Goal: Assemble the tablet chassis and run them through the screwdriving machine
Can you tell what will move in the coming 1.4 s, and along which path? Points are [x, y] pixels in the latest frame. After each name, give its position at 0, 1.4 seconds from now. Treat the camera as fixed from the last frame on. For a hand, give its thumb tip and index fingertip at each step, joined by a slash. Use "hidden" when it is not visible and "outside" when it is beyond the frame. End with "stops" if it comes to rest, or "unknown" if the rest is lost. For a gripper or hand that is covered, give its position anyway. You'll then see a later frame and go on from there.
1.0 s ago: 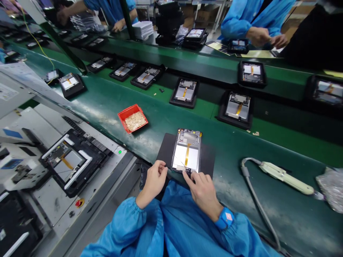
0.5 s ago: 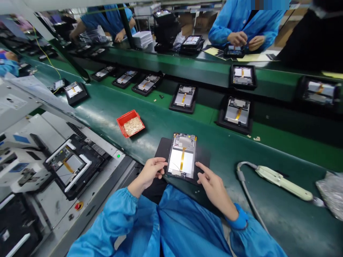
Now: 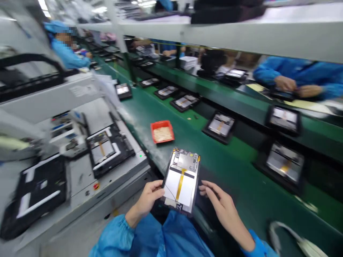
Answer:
tablet chassis with orange ribbon cable: [181, 181] [85, 165]
tablet chassis with orange ribbon cable: [101, 148] [108, 126]
left hand: [166, 190]/[169, 187] [72, 178]/[79, 176]
right hand: [207, 189]/[202, 183] [102, 119]/[103, 117]

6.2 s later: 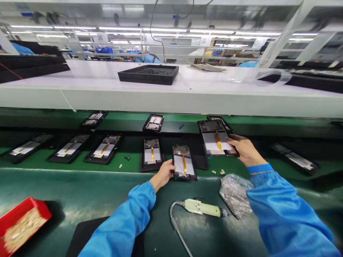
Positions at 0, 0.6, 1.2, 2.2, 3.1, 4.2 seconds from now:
tablet chassis with orange ribbon cable: [183, 162] [195, 158] stops
tablet chassis with orange ribbon cable: [217, 137] [154, 203] [102, 227] stops
left hand: [181, 166]/[182, 161] [115, 232]/[121, 239] [89, 237]/[94, 231] outside outside [0, 233]/[10, 227]
right hand: [223, 137]/[224, 136] [160, 201]/[162, 192] outside outside outside outside/[114, 256]

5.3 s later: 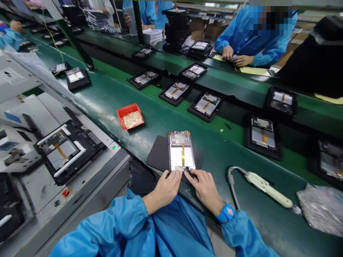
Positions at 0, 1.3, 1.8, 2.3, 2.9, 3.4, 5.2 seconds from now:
tablet chassis with orange ribbon cable: [60, 150] [60, 150] [59, 140] [66, 126] [123, 106] [182, 142] [300, 160]
tablet chassis with orange ribbon cable: [181, 151] outside outside outside outside outside outside
left hand: [178, 184]/[182, 173] [28, 239]/[45, 235] [2, 237]/[21, 231] [27, 169]/[36, 174] [48, 168]/[55, 160] [116, 154]/[120, 149] [322, 159]/[306, 146]
right hand: [194, 179]/[185, 173] [57, 149]/[53, 144] [40, 152]/[35, 141] [47, 120]/[52, 114] [103, 96]/[109, 84] [178, 143]/[175, 129] outside

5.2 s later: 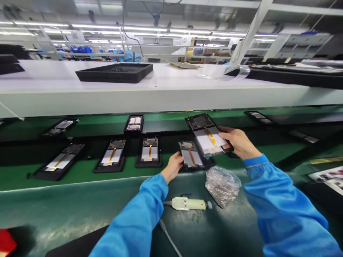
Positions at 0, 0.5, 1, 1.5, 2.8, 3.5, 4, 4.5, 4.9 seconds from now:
tablet chassis with orange ribbon cable: [190, 156] [188, 147] [188, 147] hidden hidden hidden hidden hidden hidden
tablet chassis with orange ribbon cable: [209, 135] [122, 210] outside outside outside outside outside outside outside
left hand: [185, 158]/[180, 151] [81, 252]/[86, 255] outside outside outside outside outside outside outside
right hand: [217, 134]/[217, 130] [126, 203]/[130, 191] outside outside outside outside outside outside outside/[103, 254]

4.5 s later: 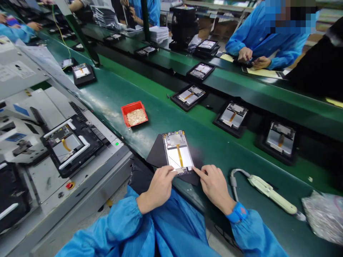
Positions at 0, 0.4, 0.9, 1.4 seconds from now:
tablet chassis with orange ribbon cable: [64, 144] [64, 144] [64, 144] [62, 133]
tablet chassis with orange ribbon cable: [178, 152] [181, 151] [82, 177] [38, 198]
left hand: [171, 177]/[178, 172] [177, 162]/[173, 165] [67, 196]/[69, 208] [20, 222]/[40, 215]
right hand: [199, 174]/[192, 167] [201, 172]/[194, 165] [91, 141]/[92, 142] [42, 140]/[39, 132]

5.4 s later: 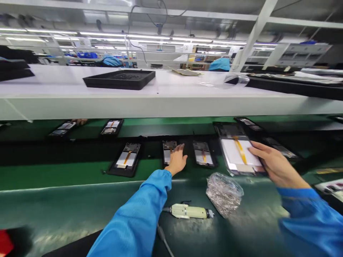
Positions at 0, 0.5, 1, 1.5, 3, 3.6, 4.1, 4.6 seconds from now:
tablet chassis with orange ribbon cable: [128, 156] [115, 153] [46, 157] [15, 183] stops
tablet chassis with orange ribbon cable: [238, 148] [193, 149] [163, 149] [90, 178] outside stops
left hand: [187, 156]/[185, 147] [125, 159]/[123, 151] [67, 165]/[61, 157] [42, 235]/[50, 197] outside outside outside outside

